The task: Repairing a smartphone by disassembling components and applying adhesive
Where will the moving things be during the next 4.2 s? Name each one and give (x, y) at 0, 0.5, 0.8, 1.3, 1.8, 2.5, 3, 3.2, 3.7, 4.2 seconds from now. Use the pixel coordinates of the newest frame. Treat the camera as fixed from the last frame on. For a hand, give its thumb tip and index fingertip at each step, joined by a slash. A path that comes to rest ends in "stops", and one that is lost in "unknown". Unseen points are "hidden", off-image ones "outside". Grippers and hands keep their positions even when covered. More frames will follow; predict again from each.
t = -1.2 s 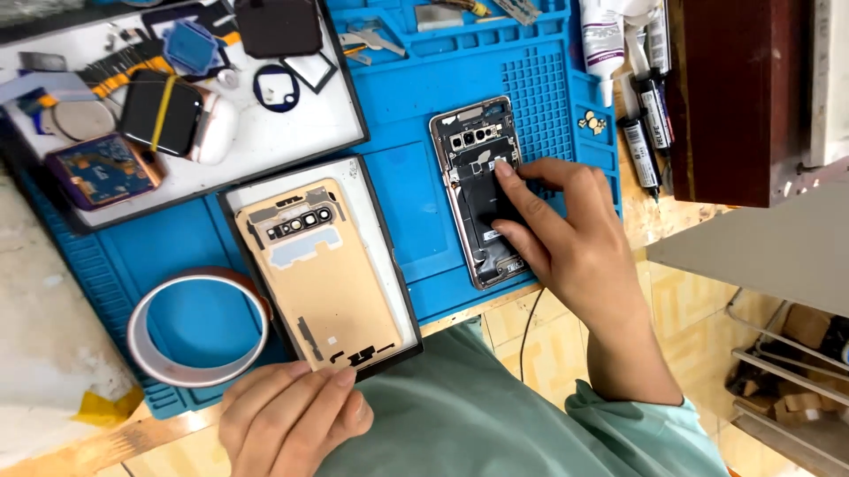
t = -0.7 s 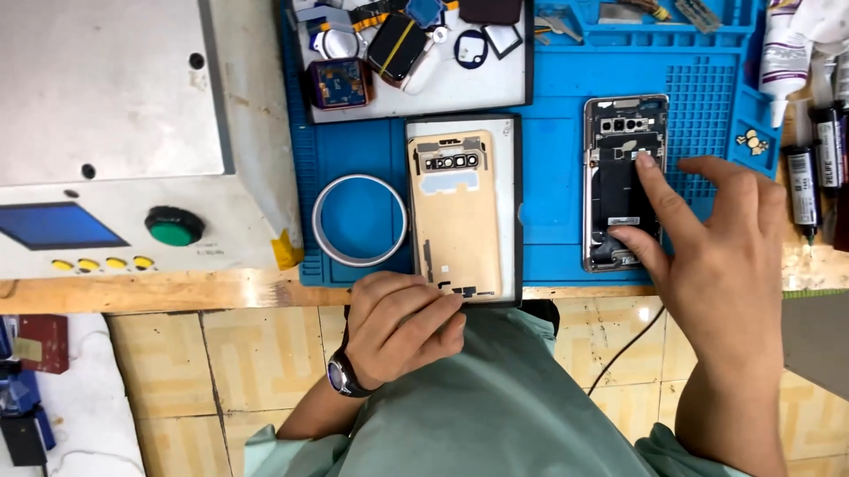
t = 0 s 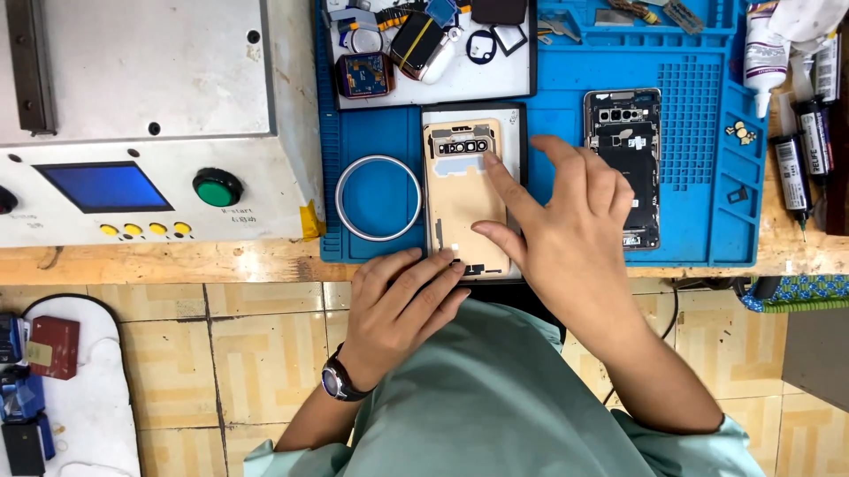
white and purple glue tube: (765, 50) (765, 50) (765, 50) (784, 40) outside (704, 318) (793, 125) (692, 88) (665, 89) (663, 88)
small white glue cap: (761, 105) (761, 105) (761, 105) (806, 125) outside (618, 316) (614, 275) hidden hidden hidden
left hand: (467, 286)/(460, 265) (471, 298)/(472, 278) (469, 301)/(473, 288) (450, 317)/(448, 308) (521, 353)/(520, 334) (643, 331)/(607, 308) (648, 269)/(612, 251) (668, 197)/(628, 196) (670, 172)/(622, 181) (669, 169)/(624, 180)
right hand: (470, 223)/(489, 158) outside outside (748, 74)/(798, 57) outside (688, 338)/(691, 310) (740, 126)/(822, 93) (660, 89)/(690, 74) (635, 86)/(665, 76) (634, 82)/(664, 69)

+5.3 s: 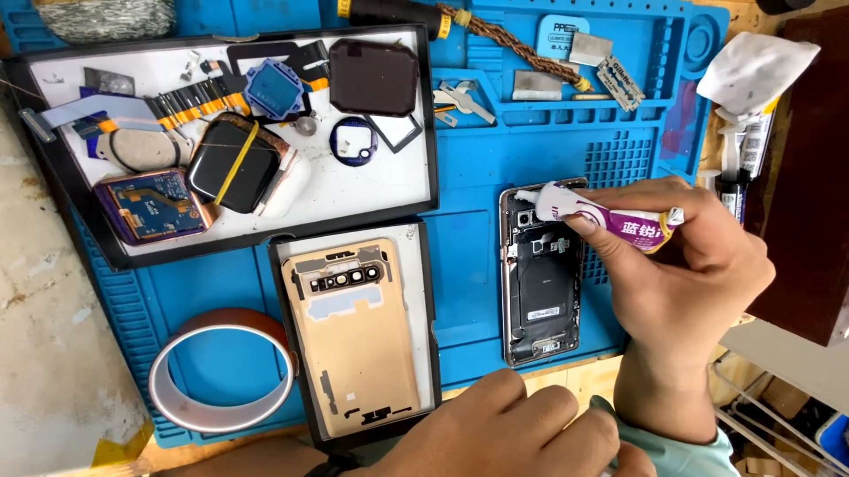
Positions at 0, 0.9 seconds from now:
left hand: (622, 427)/(571, 474) (636, 450)/outside
right hand: (564, 208)/(602, 195) (576, 206)/(619, 194)

